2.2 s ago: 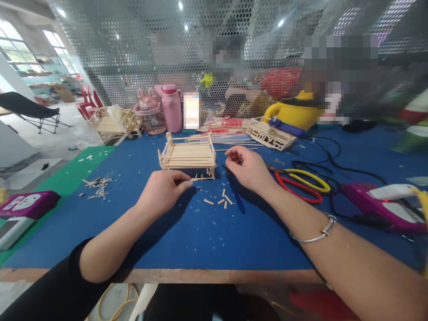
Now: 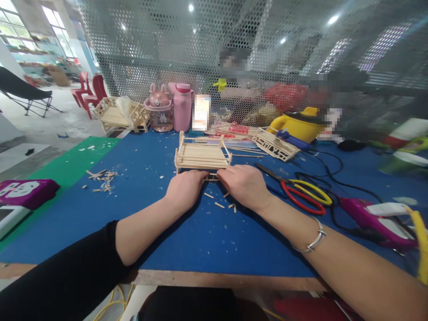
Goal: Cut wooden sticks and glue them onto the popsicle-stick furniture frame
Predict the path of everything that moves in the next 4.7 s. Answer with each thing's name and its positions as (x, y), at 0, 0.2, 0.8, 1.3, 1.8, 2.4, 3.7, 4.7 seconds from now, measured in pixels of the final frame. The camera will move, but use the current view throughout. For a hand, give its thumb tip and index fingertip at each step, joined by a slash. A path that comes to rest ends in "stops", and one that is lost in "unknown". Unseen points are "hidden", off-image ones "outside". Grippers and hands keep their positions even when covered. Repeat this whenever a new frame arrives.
left hand: (205, 178)/(209, 180) (204, 178)/(206, 180) (206, 178)/(206, 182) (206, 178)/(208, 177) (208, 177)/(211, 174) (207, 175)/(208, 174) (204, 172)/(207, 177) (209, 173)/(212, 171)
right hand: (221, 175)/(222, 179) (220, 176)/(220, 178) (220, 176)/(221, 178) (220, 175)/(218, 176) (218, 176)/(219, 178) (231, 169)/(227, 168) (226, 179)/(220, 178) (224, 178)/(217, 171)

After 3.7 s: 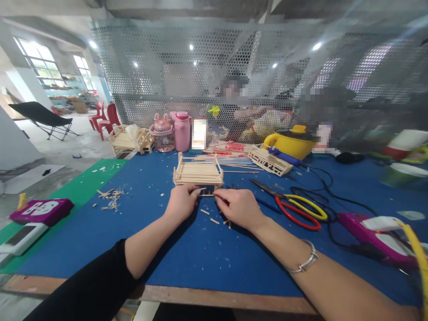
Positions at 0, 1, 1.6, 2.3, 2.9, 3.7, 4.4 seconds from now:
left hand: (199, 190)/(202, 194) (203, 191)/(207, 189) (203, 192)/(208, 190) (203, 192)/(207, 190) (203, 192)/(207, 191) (201, 192)/(204, 191) (200, 204)/(201, 201)
right hand: (218, 196)/(213, 195) (217, 195)/(211, 188) (216, 197)/(210, 191) (215, 198)/(210, 192) (215, 197)/(209, 191) (222, 190)/(214, 183) (230, 186)/(224, 179)

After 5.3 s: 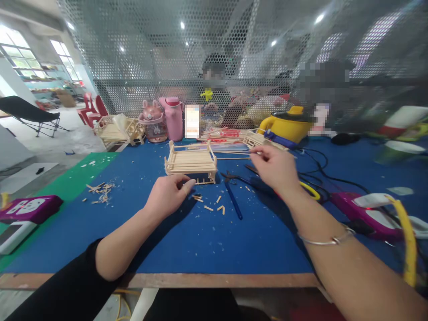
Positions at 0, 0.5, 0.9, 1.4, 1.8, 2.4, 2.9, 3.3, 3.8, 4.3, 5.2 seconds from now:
scissors with red and yellow handles: (302, 187) (277, 185) (315, 208) (219, 209) (207, 203) (206, 202) (205, 202) (204, 203) (203, 202) (234, 210) (237, 212)
left hand: (193, 181)/(192, 183) (169, 160)/(168, 172) (175, 171)/(169, 178) (178, 185)/(171, 183) (180, 191)/(174, 184) (179, 191)/(170, 180) (180, 190)/(171, 180) (180, 190)/(171, 181) (178, 189)/(170, 180) (192, 188)/(187, 196) (202, 196)/(200, 184)
right hand: (251, 160)/(246, 157) (281, 190)/(279, 180) (292, 205)/(288, 188) (216, 208)/(232, 200) (203, 206)/(222, 197) (198, 205)/(221, 196) (197, 204)/(220, 197) (195, 205)/(220, 194) (195, 205)/(219, 193) (221, 220)/(237, 195) (228, 215)/(242, 206)

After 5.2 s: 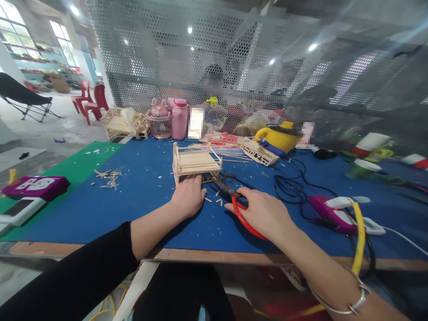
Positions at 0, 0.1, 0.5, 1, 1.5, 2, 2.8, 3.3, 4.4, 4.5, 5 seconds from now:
wooden stick furniture frame: (197, 163) (196, 163) (196, 163) (196, 163) (195, 162) (195, 163) (195, 163) (197, 163) (225, 154) (231, 160) (235, 159)
scissors with red and yellow handles: (236, 200) (234, 200) (232, 199) (221, 194) (218, 192) (217, 193) (218, 194) (274, 205) (268, 187) stops
left hand: (204, 188)/(202, 178) (204, 188)/(204, 177) (204, 191)/(200, 181) (209, 193)/(200, 184) (208, 192)/(201, 184) (206, 192)/(201, 185) (205, 192)/(200, 187) (192, 175)/(187, 170) (246, 129)/(242, 131) (252, 139)/(248, 139) (232, 127)/(230, 135)
right hand: (226, 204)/(237, 198) (225, 204)/(236, 198) (222, 202)/(234, 198) (214, 195)/(224, 192) (216, 192)/(222, 190) (213, 193)/(222, 192) (207, 194)/(222, 191) (254, 201)/(261, 198) (238, 158)/(231, 157) (238, 158)/(229, 158) (235, 162)/(231, 163)

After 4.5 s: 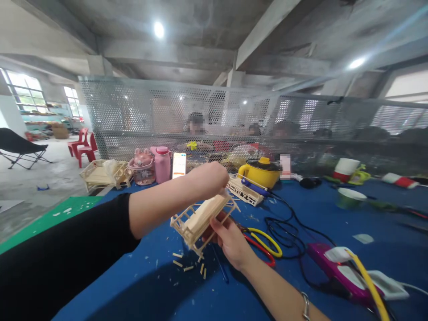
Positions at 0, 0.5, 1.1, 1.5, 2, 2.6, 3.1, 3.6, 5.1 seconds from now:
wooden stick furniture frame: (204, 217) (211, 212) (193, 208) (185, 208) (176, 212) stops
left hand: (222, 190)/(219, 190) (199, 182)/(203, 186) (170, 191)/(171, 202) (159, 203)/(161, 212) (158, 199)/(160, 206) (168, 208)/(172, 205) (167, 209)/(173, 198) (161, 208)/(160, 216) (153, 203)/(165, 201)
right hand: (210, 216)/(204, 212) (211, 216)/(207, 217) (185, 243)/(196, 260) (170, 218)/(170, 217) (255, 188)/(245, 193) (200, 215)/(194, 200) (199, 216)/(195, 199) (226, 226)/(222, 220) (171, 237)/(171, 237)

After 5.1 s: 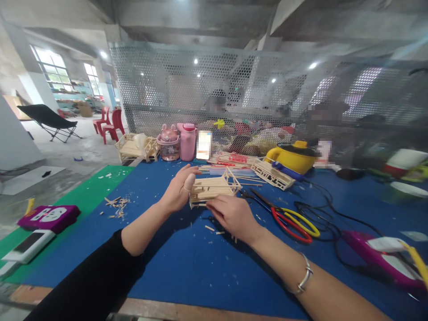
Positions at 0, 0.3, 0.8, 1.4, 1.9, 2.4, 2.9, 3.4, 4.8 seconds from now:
left hand: (194, 174)/(201, 175) (200, 192)/(204, 170) (203, 196)/(207, 169) (202, 192)/(206, 166) (201, 191)/(208, 166) (200, 191)/(206, 165) (203, 194)/(209, 170) (203, 192)/(208, 168) (206, 189)/(208, 186)
right hand: (209, 207)/(206, 207) (212, 197)/(210, 196) (210, 196)/(209, 196) (212, 196)/(212, 197) (207, 192)/(205, 191) (207, 192)/(205, 190) (207, 192)/(206, 191) (207, 192)/(204, 192) (225, 219)/(225, 219)

